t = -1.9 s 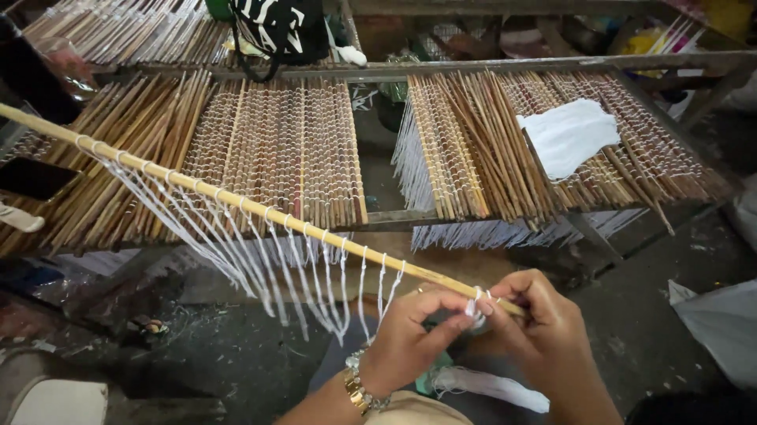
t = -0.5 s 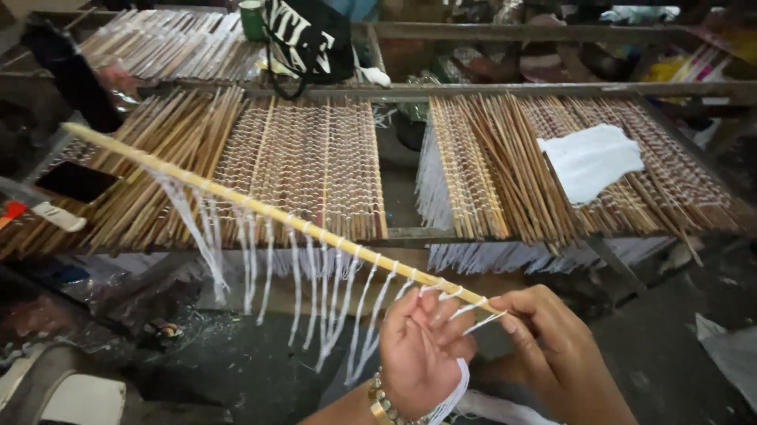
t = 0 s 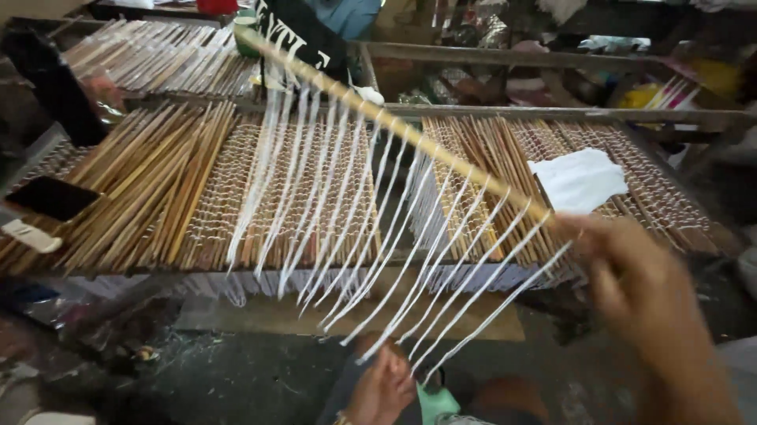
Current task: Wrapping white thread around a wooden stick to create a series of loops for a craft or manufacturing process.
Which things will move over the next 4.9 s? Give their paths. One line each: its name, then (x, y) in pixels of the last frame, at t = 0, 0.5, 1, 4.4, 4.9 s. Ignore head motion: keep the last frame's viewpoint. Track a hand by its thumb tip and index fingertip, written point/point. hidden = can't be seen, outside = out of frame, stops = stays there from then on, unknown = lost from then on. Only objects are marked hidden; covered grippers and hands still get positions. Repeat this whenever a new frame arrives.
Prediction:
yellow wooden stick with white thread loops: (408, 133) (497, 66) (489, 92) (379, 187) (379, 187)
red-tipped wooden stick: hidden hidden hidden (529, 177) (551, 165)
left hand: (384, 348)/(392, 371) (416, 407)/(410, 418) (416, 405)/(418, 414) unknown
right hand: (588, 252)/(561, 226) (588, 114)/(580, 102) (535, 158)/(533, 139) (538, 232)/(553, 229) (560, 238)/(558, 215)

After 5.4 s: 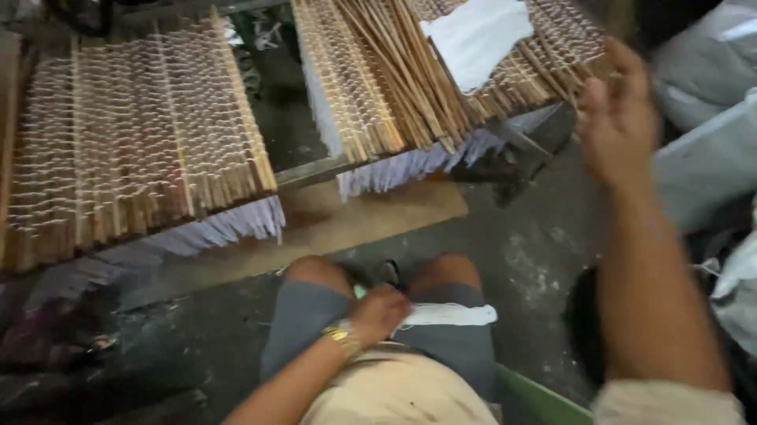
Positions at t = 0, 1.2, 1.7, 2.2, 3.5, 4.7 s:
red-tipped wooden stick: (620, 24) (523, 252) (514, 248) (508, 224) (453, 231) (437, 235)
bundle of white thread: (444, 315) (355, 218) (344, 225) (354, 240) (452, 275) (437, 287)
left hand: (410, 310)/(405, 315) (331, 205)/(352, 197) (326, 211)/(352, 207) (331, 217)/(350, 197) (447, 256)/(451, 253) (413, 236)/(420, 240)

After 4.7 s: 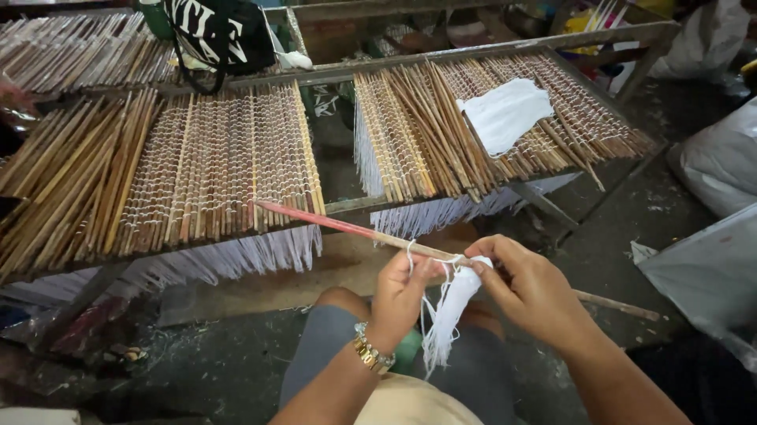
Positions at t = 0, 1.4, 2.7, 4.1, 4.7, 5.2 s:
red-tipped wooden stick: (455, 259) (463, 264) (467, 255) (471, 254) (513, 244) (473, 244)
bundle of white thread: (452, 305) (462, 306) (453, 302) (475, 314) (510, 308) (464, 309)
left hand: (435, 258)/(440, 264) (459, 272)/(466, 280) (423, 255)/(431, 254) (391, 243)/(406, 263) (372, 257)/(386, 251) (403, 227)/(408, 248)
right hand: (474, 270)/(476, 264) (461, 271)/(479, 268) (493, 266)/(471, 248) (471, 259)/(470, 253) (508, 250)/(486, 221) (479, 252)/(466, 235)

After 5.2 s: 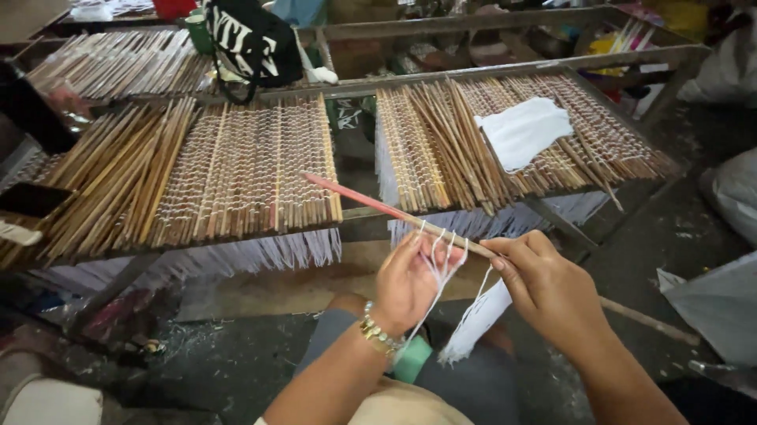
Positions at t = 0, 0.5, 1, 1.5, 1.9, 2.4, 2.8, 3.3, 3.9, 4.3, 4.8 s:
red-tipped wooden stick: (491, 255) (502, 245) (496, 239) (535, 226) (495, 254) (442, 249) (435, 240) (436, 240) (439, 239) (437, 248) (431, 243)
bundle of white thread: (479, 319) (486, 306) (494, 292) (536, 312) (496, 303) (473, 302) (474, 306) (480, 315) (472, 305) (481, 316) (478, 307)
left hand: (423, 236)/(426, 256) (341, 208)/(349, 214) (358, 211)/(363, 218) (355, 286)/(368, 303) (480, 255)/(490, 247) (474, 276)/(474, 273) (475, 272)/(472, 270) (475, 269)/(475, 268) (467, 275)/(470, 273) (459, 268)/(459, 264) (472, 274)/(474, 271)
right hand: (496, 263)/(484, 246) (505, 253)/(503, 245) (512, 247)/(514, 243) (557, 238)/(558, 229) (517, 266)/(510, 245) (501, 262)/(495, 259) (498, 271)/(494, 257) (493, 268)/(502, 265) (490, 263)/(508, 269) (488, 272)/(513, 279) (492, 262)/(501, 276)

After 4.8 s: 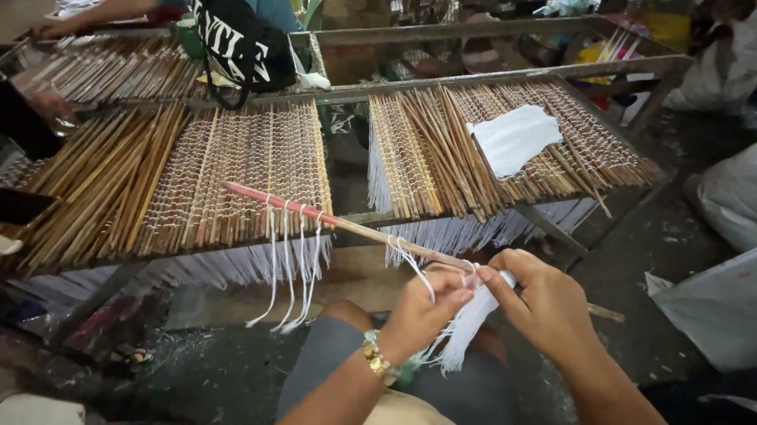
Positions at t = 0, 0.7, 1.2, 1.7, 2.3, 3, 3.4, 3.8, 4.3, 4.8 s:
red-tipped wooden stick: (423, 251) (426, 245) (444, 247) (452, 246) (435, 236) (455, 233) (471, 230) (485, 253) (498, 236) (494, 243)
bundle of white thread: (471, 316) (479, 307) (482, 306) (485, 301) (475, 308) (475, 304) (490, 288) (498, 319) (504, 305) (499, 303)
left hand: (464, 283)/(467, 280) (485, 300)/(477, 280) (434, 260)/(436, 255) (412, 245)/(419, 248) (418, 236)/(423, 257) (350, 211)/(352, 225) (360, 219)/(364, 238) (341, 293)/(351, 310) (367, 315)/(373, 329) (443, 331)/(440, 324)
right hand: (484, 271)/(493, 284) (504, 260)/(499, 284) (505, 269)/(499, 258) (504, 265)/(501, 260) (493, 260)/(492, 264) (498, 253)/(503, 252) (514, 247)/(520, 240) (514, 263)/(523, 256) (532, 253)/(542, 247) (523, 262)/(520, 250)

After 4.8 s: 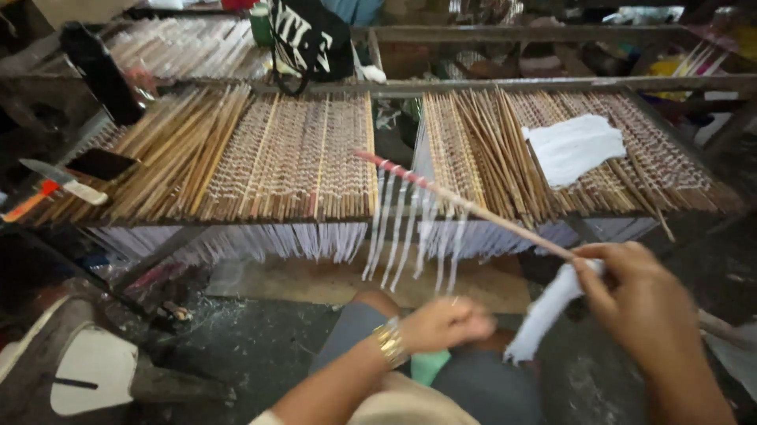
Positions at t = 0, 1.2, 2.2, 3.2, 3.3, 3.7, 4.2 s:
red-tipped wooden stick: (550, 246) (453, 228) (451, 223) (438, 225) (438, 227) (455, 229) (455, 216)
bundle of white thread: (549, 307) (509, 304) (509, 310) (510, 314) (508, 312) (517, 315) (512, 312)
left hand: (483, 328)/(479, 321) (515, 276)/(518, 273) (511, 269)/(508, 269) (525, 280)/(519, 278) (515, 272)/(514, 278) (472, 257)/(480, 256) (464, 232)/(468, 256)
right hand: (580, 269)/(578, 256) (536, 279)/(544, 267) (543, 269)/(544, 272) (541, 278)/(539, 266) (538, 277)/(536, 266) (546, 277)/(542, 270) (548, 270)/(542, 266)

